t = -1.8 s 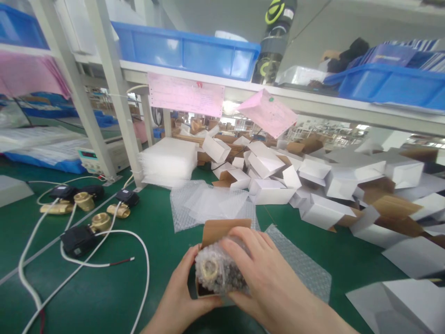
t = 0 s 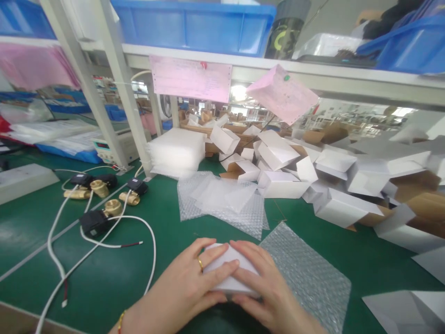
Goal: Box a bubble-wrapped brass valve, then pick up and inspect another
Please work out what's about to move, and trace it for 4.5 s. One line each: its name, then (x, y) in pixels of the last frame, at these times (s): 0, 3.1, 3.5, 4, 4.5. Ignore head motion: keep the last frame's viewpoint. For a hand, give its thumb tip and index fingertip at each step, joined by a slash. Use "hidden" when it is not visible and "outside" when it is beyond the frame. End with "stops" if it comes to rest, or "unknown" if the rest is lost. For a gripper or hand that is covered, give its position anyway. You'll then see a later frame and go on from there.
white cardboard box with brown interior: (228, 270) (443, 330) stops
small white cardboard box: hidden (339, 235) (312, 219) stops
bubble wrap bag: (306, 278) hidden (278, 255) stops
right hand: (232, 292)/(224, 266) (346, 235)/(353, 222) (227, 324)/(211, 324) (197, 333)/outside (206, 300)/(194, 301)

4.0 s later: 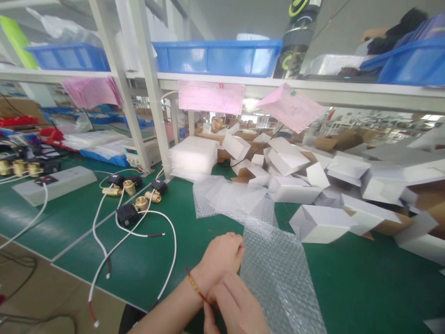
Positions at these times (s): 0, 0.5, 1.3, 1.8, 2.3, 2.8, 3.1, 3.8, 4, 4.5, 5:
brass valve with black actuator and white cable: (132, 212) (132, 212) (160, 222) (241, 225) (244, 238) (244, 234) (245, 237) (245, 236) (246, 235) (246, 231) (249, 229)
left hand: (241, 250)/(243, 257) (219, 233)/(221, 238) (164, 225)/(157, 214) (237, 231)/(240, 208) (241, 245)/(250, 212) (240, 244)/(247, 216) (239, 243)/(253, 220) (242, 217)/(243, 225) (243, 221)/(243, 223) (243, 231)/(239, 219) (247, 237)/(243, 222)
right hand: (218, 300)/(207, 310) (222, 282)/(213, 281) (232, 253)/(220, 245) (250, 245)/(244, 217) (251, 250)/(243, 226) (252, 247)/(245, 224) (251, 249)/(245, 224) (239, 250)/(244, 229) (240, 247)/(245, 229) (251, 231)/(249, 218) (246, 236)/(245, 225)

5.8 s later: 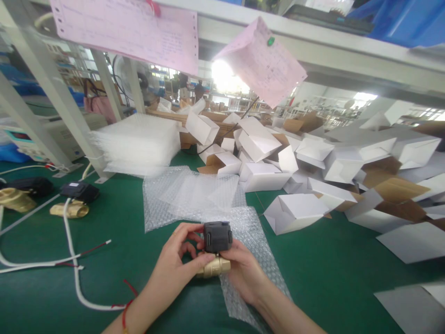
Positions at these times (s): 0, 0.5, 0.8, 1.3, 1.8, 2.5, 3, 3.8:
brass valve with black actuator and white cable: (217, 247) (205, 253) (199, 246) (190, 238) (178, 239) (193, 243) (212, 236) (228, 258)
bubble wrap bag: (252, 260) (252, 260) (252, 260) (252, 260) (252, 260) (252, 260) (252, 260) (235, 287)
left hand: (211, 252)/(206, 231) (211, 248)/(208, 227) (198, 232)/(196, 224) (179, 223)/(195, 221) (177, 236)/(186, 229) (190, 223)/(192, 222) (177, 223)/(192, 218) (211, 250)/(218, 252)
right hand: (218, 254)/(206, 237) (206, 260)/(199, 240) (201, 269)/(200, 239) (208, 271)/(202, 254) (208, 266)/(205, 275) (201, 258)/(197, 264) (219, 244)/(208, 247) (252, 280)/(229, 276)

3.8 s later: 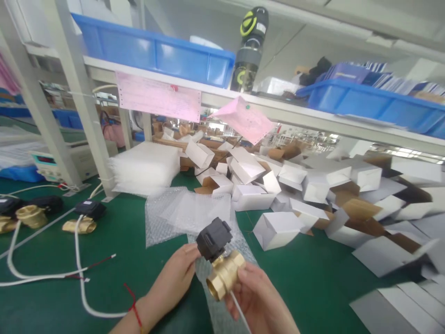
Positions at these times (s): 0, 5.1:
brass valve with black actuator and white cable: (220, 256) outside
bubble wrap bag: (226, 288) (259, 289)
right hand: (236, 268)/(220, 271) outside

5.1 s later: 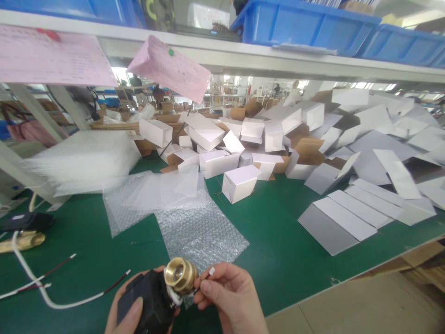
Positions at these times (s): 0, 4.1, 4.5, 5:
brass valve with black actuator and white cable: (159, 295) (198, 287) (242, 257) (266, 248)
right hand: (200, 285)/(206, 282) (207, 293)/(207, 277) (262, 253)/(249, 245) (282, 250)/(270, 244)

